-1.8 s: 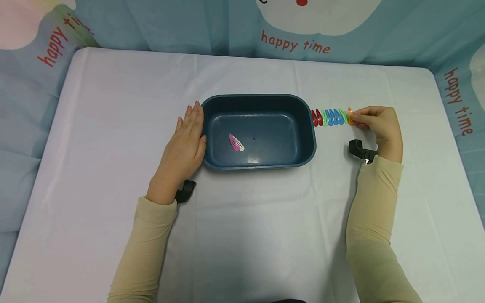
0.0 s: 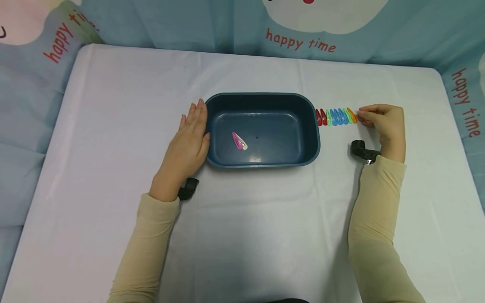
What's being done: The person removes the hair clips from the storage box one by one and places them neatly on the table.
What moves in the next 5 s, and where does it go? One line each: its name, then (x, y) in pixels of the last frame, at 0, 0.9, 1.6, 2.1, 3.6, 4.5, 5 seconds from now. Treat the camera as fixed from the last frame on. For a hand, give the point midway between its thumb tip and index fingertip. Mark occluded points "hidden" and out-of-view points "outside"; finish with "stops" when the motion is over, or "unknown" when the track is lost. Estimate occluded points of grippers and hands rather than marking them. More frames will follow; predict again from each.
right hand: (355, 110) (357, 103) (345, 98) (323, 102) (261, 117) (237, 133) (237, 137)

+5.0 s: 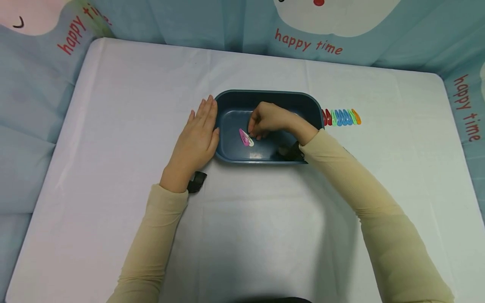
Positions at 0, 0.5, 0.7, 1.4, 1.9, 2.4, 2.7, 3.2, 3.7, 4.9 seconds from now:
white hair clip: (249, 139) (248, 139) (248, 139) (248, 138) (249, 127) (254, 120) (264, 116) (284, 112) (295, 113) (315, 109)
right hand: (245, 134) (244, 137) (243, 137) (242, 136) (246, 125) (252, 117) (261, 113) (283, 109) (295, 111) (317, 108)

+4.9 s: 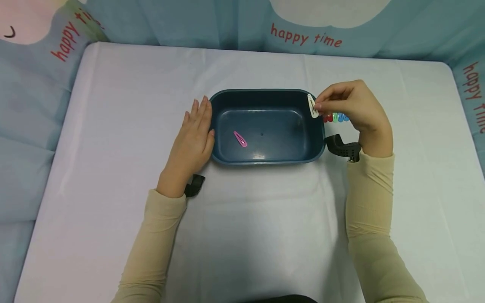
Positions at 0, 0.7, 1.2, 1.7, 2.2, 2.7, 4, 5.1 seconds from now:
white hair clip: (312, 106) (327, 103) (338, 100) (348, 100) (358, 102) (364, 104) (364, 110) (362, 112)
right hand: (314, 105) (328, 100) (339, 98) (349, 98) (361, 100) (365, 103) (363, 108) (363, 107)

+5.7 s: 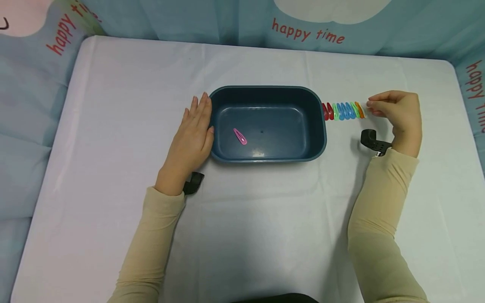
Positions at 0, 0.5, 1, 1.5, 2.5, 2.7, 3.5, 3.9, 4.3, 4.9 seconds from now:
right hand: (366, 100) (364, 94) (358, 91) (347, 92) (297, 106) (287, 107) (249, 118) (243, 124) (237, 130) (235, 138)

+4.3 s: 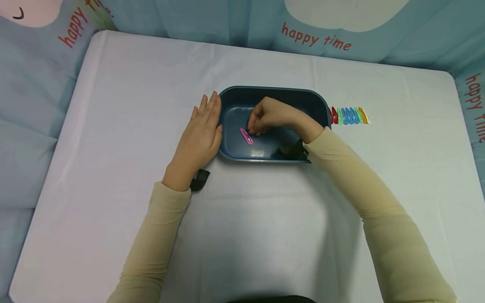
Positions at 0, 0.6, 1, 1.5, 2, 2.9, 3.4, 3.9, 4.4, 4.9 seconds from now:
pink hair clip: (247, 136) (246, 137) (246, 136) (248, 133) (267, 125) (310, 119) (335, 117) (353, 114) (364, 114) (369, 115)
right hand: (245, 130) (243, 137) (242, 135) (244, 131) (264, 124) (310, 119) (334, 117) (353, 113) (365, 112) (372, 113)

